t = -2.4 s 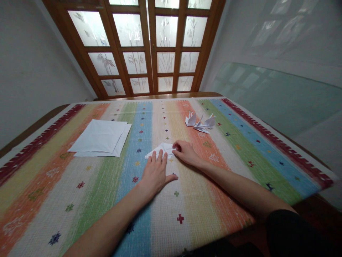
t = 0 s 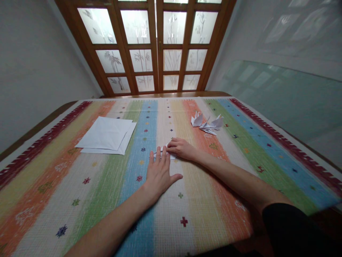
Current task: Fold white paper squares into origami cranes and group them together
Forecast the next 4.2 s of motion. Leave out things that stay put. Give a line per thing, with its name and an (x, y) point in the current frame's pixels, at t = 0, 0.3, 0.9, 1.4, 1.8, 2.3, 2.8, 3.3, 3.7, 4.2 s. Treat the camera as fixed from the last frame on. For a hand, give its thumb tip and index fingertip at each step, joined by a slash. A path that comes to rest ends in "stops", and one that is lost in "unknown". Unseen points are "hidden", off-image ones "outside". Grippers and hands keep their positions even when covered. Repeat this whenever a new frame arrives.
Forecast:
partly folded white paper crane: (167, 152) (167, 150) (168, 150) (171, 149) (167, 138) (168, 136) (168, 142) (168, 146) (172, 147) (167, 148)
left hand: (182, 174)/(169, 153) (181, 174)/(168, 153) (181, 175)/(168, 154) (165, 154)/(165, 152) (161, 144)/(159, 146) (167, 149)/(164, 150) (159, 146)/(156, 139) (162, 143)/(159, 139) (170, 161)/(171, 162) (162, 156)/(164, 156)
right hand: (168, 152)/(165, 153) (172, 149)/(169, 151) (174, 145)/(173, 147) (184, 133)/(184, 130) (179, 138)/(180, 127) (165, 150)/(169, 137) (171, 143)/(170, 141) (171, 147)/(173, 136) (178, 152)/(175, 146) (171, 149)/(172, 150)

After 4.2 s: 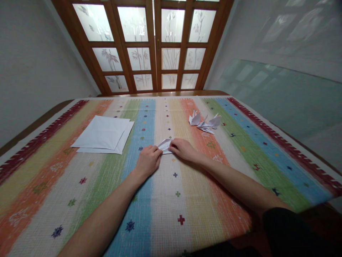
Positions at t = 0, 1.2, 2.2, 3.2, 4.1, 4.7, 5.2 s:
left hand: (160, 155)/(162, 155) (177, 167)/(166, 152) (176, 167)/(166, 151) (172, 166)/(168, 150) (168, 157)/(168, 148) (166, 156)/(166, 145) (161, 155)/(164, 142)
right hand: (169, 148)/(170, 149) (168, 148)/(172, 148) (170, 147)/(166, 148) (173, 153)/(166, 144) (183, 144)/(176, 141) (177, 139)/(172, 141) (177, 141)/(174, 142)

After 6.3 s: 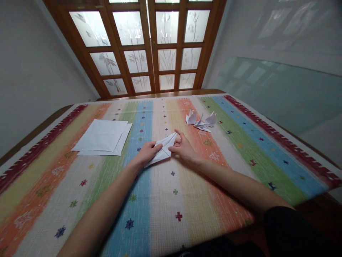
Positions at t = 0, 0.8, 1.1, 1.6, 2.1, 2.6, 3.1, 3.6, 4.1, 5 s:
left hand: (163, 146)/(163, 150) (161, 150)/(162, 151) (160, 162)/(157, 162) (156, 155)/(154, 159) (149, 156)/(148, 156) (172, 178)/(167, 156) (174, 176)/(167, 157) (173, 176)/(165, 159) (153, 153)/(155, 155) (172, 177)/(166, 154)
right hand: (168, 149)/(173, 131) (166, 161)/(167, 161) (165, 156)/(168, 159) (166, 152)/(168, 156) (166, 153)/(168, 156) (169, 152)/(171, 148) (162, 149)/(160, 149) (165, 149)/(162, 152) (165, 149)/(162, 151) (168, 151)/(161, 151)

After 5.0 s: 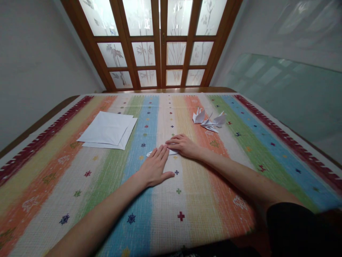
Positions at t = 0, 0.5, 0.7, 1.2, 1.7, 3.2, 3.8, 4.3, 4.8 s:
partly folded white paper crane: (168, 150) (173, 148) (174, 147) (169, 134) (166, 138) (162, 134) (160, 136) (160, 138) (157, 139)
left hand: (176, 174)/(170, 151) (173, 162)/(170, 152) (169, 153)/(169, 156) (169, 138)/(166, 139) (164, 137)/(160, 136) (162, 134)/(161, 134) (167, 138)/(167, 136) (162, 136)/(162, 137) (157, 133)/(157, 137)
right hand: (173, 148)/(165, 148) (182, 145)/(175, 143) (190, 136)/(185, 132) (171, 139)/(172, 134) (166, 139)/(170, 134) (166, 141)/(169, 135) (170, 141)/(163, 137) (163, 139)/(168, 137) (159, 150)/(161, 151)

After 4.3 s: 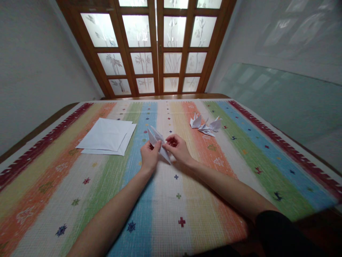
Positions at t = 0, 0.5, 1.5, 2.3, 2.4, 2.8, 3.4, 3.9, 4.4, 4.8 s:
partly folded white paper crane: (159, 143) (155, 144) (153, 140) (156, 142) (159, 144) (162, 147) (162, 148) stops
left hand: (161, 141)/(160, 142) (156, 139)/(155, 143) (158, 140)/(156, 140) (156, 136)/(156, 142) unknown
right hand: (162, 145)/(166, 142) (158, 155)/(159, 157) (159, 151)/(162, 153) (159, 153)/(163, 142) (161, 149)/(167, 141) (166, 145)/(165, 138) (165, 148)/(163, 147) (166, 148)/(165, 145) (166, 147)/(165, 145) (166, 147)/(166, 148)

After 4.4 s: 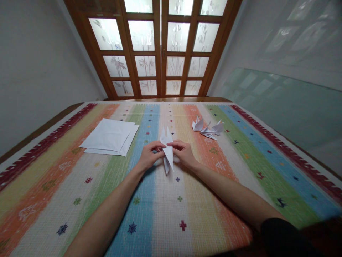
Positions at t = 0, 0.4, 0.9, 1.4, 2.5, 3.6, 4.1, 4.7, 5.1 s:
partly folded white paper crane: (167, 149) (166, 151) (166, 151) (168, 152) (163, 157) (166, 142) (163, 150) (167, 142) (166, 141)
left hand: (167, 152)/(165, 148) (164, 148)/(163, 151) (167, 147)/(164, 149) (168, 148)/(162, 150) (163, 143)/(161, 149) (169, 147)/(165, 143) (160, 146)/(156, 142) (168, 150)/(166, 150) (167, 148)/(162, 147)
right hand: (168, 149)/(167, 147) (168, 149)/(168, 150) (167, 148)/(169, 150) (168, 148)/(172, 151) (163, 156)/(168, 149) (165, 155)/(164, 152) (166, 154)/(163, 150) (168, 148)/(171, 152) (168, 148)/(172, 140)

